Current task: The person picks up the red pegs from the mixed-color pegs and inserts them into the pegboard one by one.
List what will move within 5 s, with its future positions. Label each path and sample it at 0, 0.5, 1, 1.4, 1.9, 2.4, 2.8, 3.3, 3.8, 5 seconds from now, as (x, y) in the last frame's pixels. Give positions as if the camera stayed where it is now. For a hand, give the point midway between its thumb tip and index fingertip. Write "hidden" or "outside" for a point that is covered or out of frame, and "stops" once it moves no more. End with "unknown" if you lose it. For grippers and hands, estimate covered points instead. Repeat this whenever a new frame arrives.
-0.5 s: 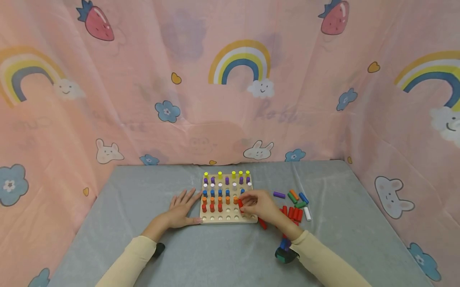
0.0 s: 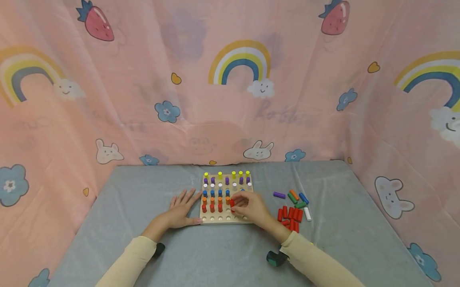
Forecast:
right hand: (237, 203) (235, 204) (234, 204) (234, 204) (235, 206) (234, 206) (236, 205) (249, 199) (261, 203) (265, 220)

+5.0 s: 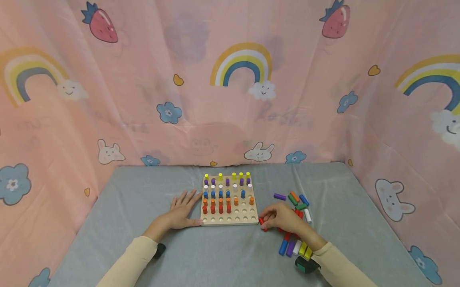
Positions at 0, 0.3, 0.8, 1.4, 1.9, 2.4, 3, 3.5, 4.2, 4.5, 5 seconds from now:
red peg: (262, 224) (263, 223) (262, 221) (254, 215) (242, 209) (238, 206) stops
right hand: (266, 221) (266, 221) (266, 218) (258, 211) (247, 206) (242, 205) (242, 207) (242, 208) (259, 202) (275, 202) (284, 209)

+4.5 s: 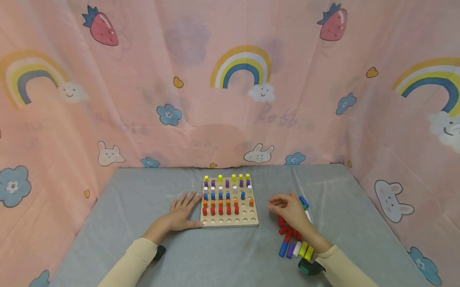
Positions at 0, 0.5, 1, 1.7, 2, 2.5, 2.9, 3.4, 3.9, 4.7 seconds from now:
red peg: (280, 220) (280, 220) (277, 220) (272, 218) (270, 221) (269, 219) (260, 212) (249, 207) (245, 208) (245, 209)
right hand: (274, 203) (283, 210) (282, 211) (274, 218) (274, 218) (274, 216) (264, 211) (253, 206) (250, 207) (250, 208)

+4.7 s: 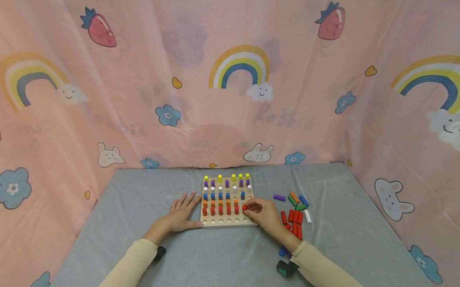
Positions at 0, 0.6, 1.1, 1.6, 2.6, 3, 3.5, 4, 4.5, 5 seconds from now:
right hand: (250, 208) (250, 208) (251, 208) (252, 207) (270, 203) (280, 203) (293, 204) (301, 207) (305, 211) (306, 214)

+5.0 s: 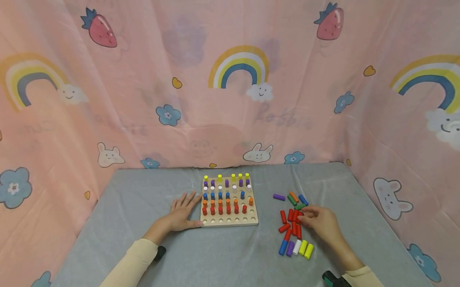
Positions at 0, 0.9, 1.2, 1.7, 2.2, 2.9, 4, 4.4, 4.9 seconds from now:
red peg: (299, 218) (299, 217) (298, 216) (297, 215) (295, 211) (280, 207) (265, 206) (261, 206) (255, 206)
right hand: (305, 214) (304, 215) (303, 214) (303, 211) (300, 208) (285, 205) (270, 203) (266, 203) (260, 204)

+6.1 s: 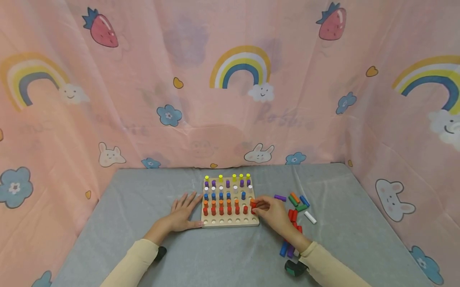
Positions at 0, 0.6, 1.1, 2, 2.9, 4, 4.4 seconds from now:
right hand: (259, 206) (259, 207) (259, 208) (259, 209) (278, 204) (301, 208) (301, 211)

